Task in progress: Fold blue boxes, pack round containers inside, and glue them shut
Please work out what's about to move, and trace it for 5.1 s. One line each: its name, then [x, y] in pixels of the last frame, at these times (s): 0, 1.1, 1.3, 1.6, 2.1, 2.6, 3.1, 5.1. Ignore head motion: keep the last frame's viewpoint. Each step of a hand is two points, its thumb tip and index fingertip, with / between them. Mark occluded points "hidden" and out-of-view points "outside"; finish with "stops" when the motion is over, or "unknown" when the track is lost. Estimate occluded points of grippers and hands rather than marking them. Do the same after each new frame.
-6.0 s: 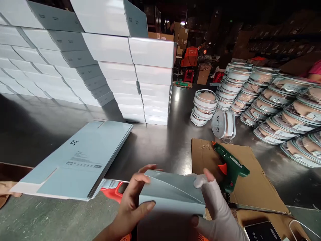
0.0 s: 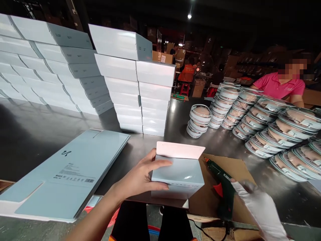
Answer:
light blue cardboard box: [178, 175] [186, 170] [229, 71] [158, 46] [160, 51] stops
light blue cardboard box: [70, 172] [70, 172] [70, 172] [70, 172] [77, 169] [131, 200] [161, 212] [168, 210]
left hand: [167, 188]/[172, 166] [146, 158]/[150, 140] [135, 155]/[138, 147] [115, 163]/[120, 160] [77, 142]/[55, 153] [111, 202]/[109, 192] [147, 232]/[157, 197] [157, 228]/[163, 195]

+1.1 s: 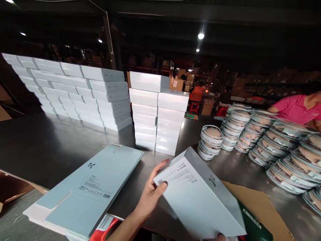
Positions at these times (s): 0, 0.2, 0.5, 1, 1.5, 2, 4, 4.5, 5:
light blue cardboard box: [201, 197] [237, 109] [177, 84] [178, 88] stops
light blue cardboard box: [93, 186] [93, 186] [93, 186] [96, 183] [146, 225] outside outside outside outside
left hand: [162, 180]/[165, 161] [151, 176]/[154, 168] [133, 181]/[137, 178] [101, 157]/[83, 166] [133, 223]/[131, 212] outside/[170, 227] outside/[175, 225] outside/[161, 223] outside/[164, 237]

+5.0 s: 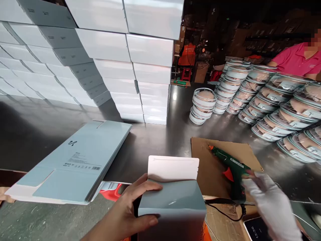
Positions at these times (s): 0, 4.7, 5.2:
light blue cardboard box: [172, 208] [177, 161] [179, 160]
green hot glue gun: [233, 169] [199, 167] [222, 166]
left hand: [154, 218]/[159, 189] [175, 164]/[175, 146] [175, 164]/[174, 147]
right hand: [230, 181]/[234, 164] [194, 179]/[191, 179] unknown

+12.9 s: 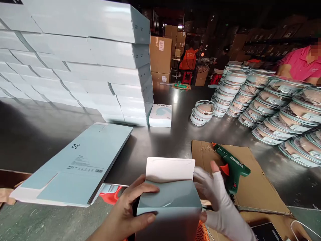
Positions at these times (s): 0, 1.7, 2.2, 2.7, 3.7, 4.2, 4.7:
light blue cardboard box: [170, 208] [145, 164] [169, 172] [174, 170] [170, 164] [179, 162] [180, 162]
round clear container: [205, 108] [206, 106] [206, 136] [169, 159] hidden hidden hidden
green hot glue gun: [232, 165] [232, 165] [232, 165] [232, 165] [252, 165] hidden hidden
left hand: [153, 213]/[157, 190] [125, 171]/[132, 163] [145, 184]/[163, 147] [154, 181]/[158, 160] [158, 168]/[162, 152] [175, 166]/[177, 150] [173, 166]/[173, 149]
right hand: [205, 210]/[216, 160] [217, 101]/[216, 102] [215, 103]/[213, 110] [193, 183]/[183, 155] [256, 176]/[239, 174] unknown

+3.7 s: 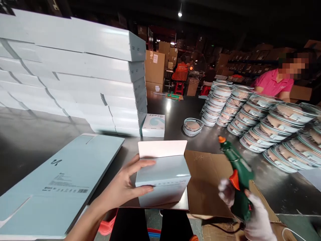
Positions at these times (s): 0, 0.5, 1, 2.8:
light blue cardboard box: [162, 177] [172, 175] [172, 175] [183, 169]
green hot glue gun: [238, 173] hidden hidden [228, 182]
left hand: [150, 184]/[154, 165] [168, 180]/[169, 162] [165, 180]/[165, 162] [147, 171]/[146, 150]

